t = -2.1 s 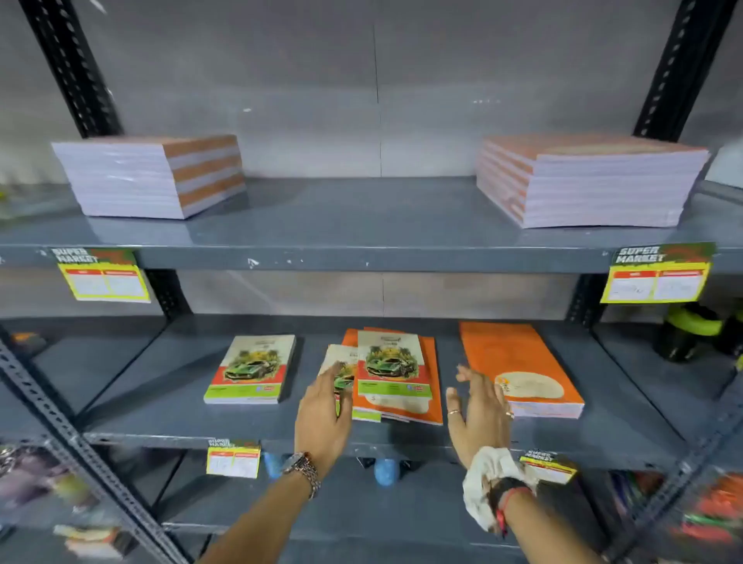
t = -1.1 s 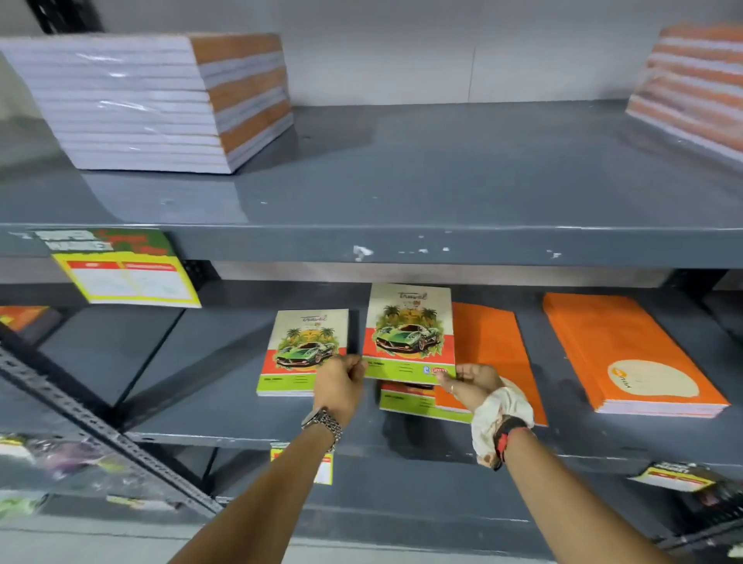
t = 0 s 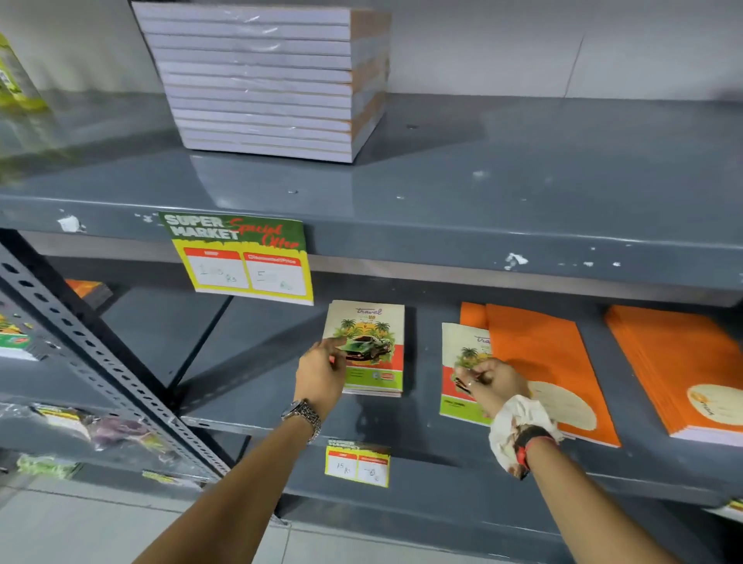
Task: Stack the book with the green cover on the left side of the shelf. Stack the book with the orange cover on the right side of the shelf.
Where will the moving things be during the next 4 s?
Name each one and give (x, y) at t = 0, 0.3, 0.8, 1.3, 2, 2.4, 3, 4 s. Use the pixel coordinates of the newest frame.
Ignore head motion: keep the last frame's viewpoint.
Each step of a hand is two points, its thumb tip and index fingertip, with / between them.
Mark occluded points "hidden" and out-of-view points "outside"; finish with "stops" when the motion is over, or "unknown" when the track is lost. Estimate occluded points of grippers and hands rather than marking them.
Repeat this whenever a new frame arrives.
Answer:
orange notebook: (546, 370) (540, 368) (537, 370) (672, 347) (700, 370) stops
green car-cover notebook: (471, 370) (471, 370) (471, 370) (471, 370) (471, 370) (483, 377) (420, 339) (354, 344)
orange notebook: (474, 315) (474, 315) (474, 315) (474, 315) (474, 315) (474, 315) (474, 315) (504, 366)
left hand: (340, 356)/(350, 349) (462, 382)/(470, 380) (511, 403)/(502, 390) (667, 399)/(646, 386) (599, 383)/(581, 371) (459, 394)/(449, 386) (374, 358)/(377, 351) (423, 376)/(429, 369)
right hand: (463, 370)/(476, 380) (595, 414)/(601, 411) (598, 425)/(600, 430) outside outside (573, 414)/(566, 411) (446, 376)/(454, 363) (564, 408)/(567, 399)

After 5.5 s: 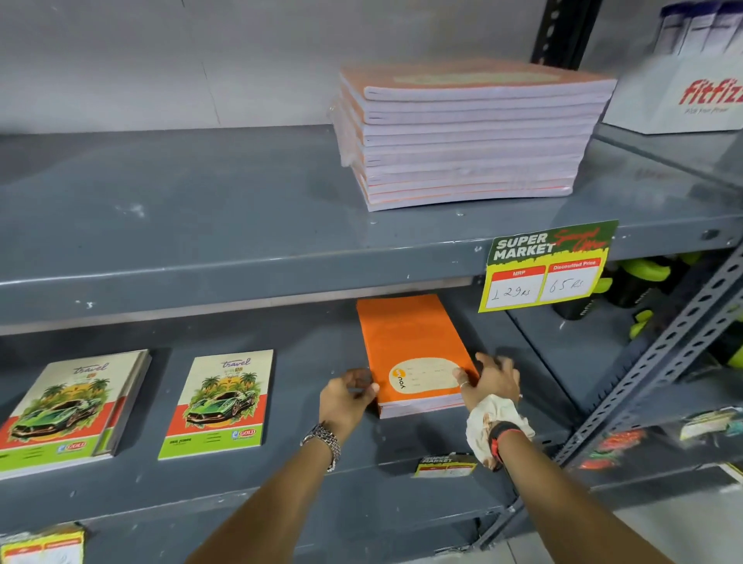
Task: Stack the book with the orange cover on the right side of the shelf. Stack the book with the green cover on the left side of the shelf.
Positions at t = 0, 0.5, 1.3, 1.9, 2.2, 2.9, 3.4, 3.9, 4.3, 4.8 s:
green car-cover notebook: (221, 402) (236, 398) (218, 377) (107, 400) (103, 400) (85, 404) (94, 402) (87, 405) (81, 404) (78, 404)
left hand: (378, 384)/(368, 375) (178, 435)/(178, 414) (93, 415)/(103, 391) outside outside outside outside/(8, 441) outside/(12, 446) outside outside
right hand: (461, 372)/(477, 362) (314, 409)/(317, 389) (191, 424)/(207, 412) (75, 437)/(107, 422) (74, 440)/(107, 426) (76, 420)/(110, 414) (113, 448)/(90, 431) (109, 450)/(86, 431) (94, 468)/(119, 417) (99, 460)/(97, 435)

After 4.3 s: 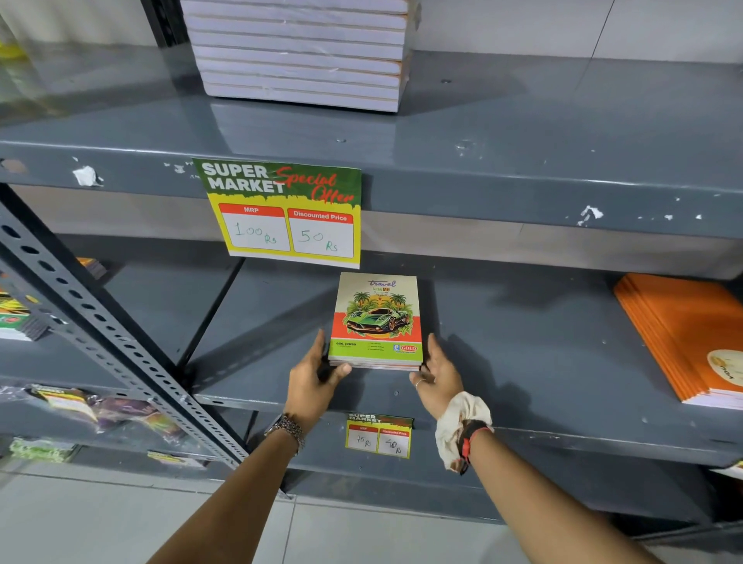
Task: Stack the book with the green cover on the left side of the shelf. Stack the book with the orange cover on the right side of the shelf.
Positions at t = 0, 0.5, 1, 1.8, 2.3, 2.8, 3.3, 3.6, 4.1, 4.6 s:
orange notebook: (690, 334) (690, 334) (690, 334) (690, 334) (690, 334) (690, 334) (690, 334) (690, 334) (690, 334) (669, 330)
left hand: (346, 366)/(326, 329) (339, 358)/(327, 330) (339, 359)/(327, 334) (337, 360)/(327, 339) (324, 343)/(321, 333) (317, 338)/(330, 335) (301, 331)/(323, 330) (344, 316)/(352, 303) (575, 342)/(561, 331) (716, 391)/(713, 378)
right hand: (414, 376)/(425, 338) (417, 371)/(409, 348) (410, 371)/(410, 344) (414, 369)/(421, 346) (420, 359)/(420, 349) unknown

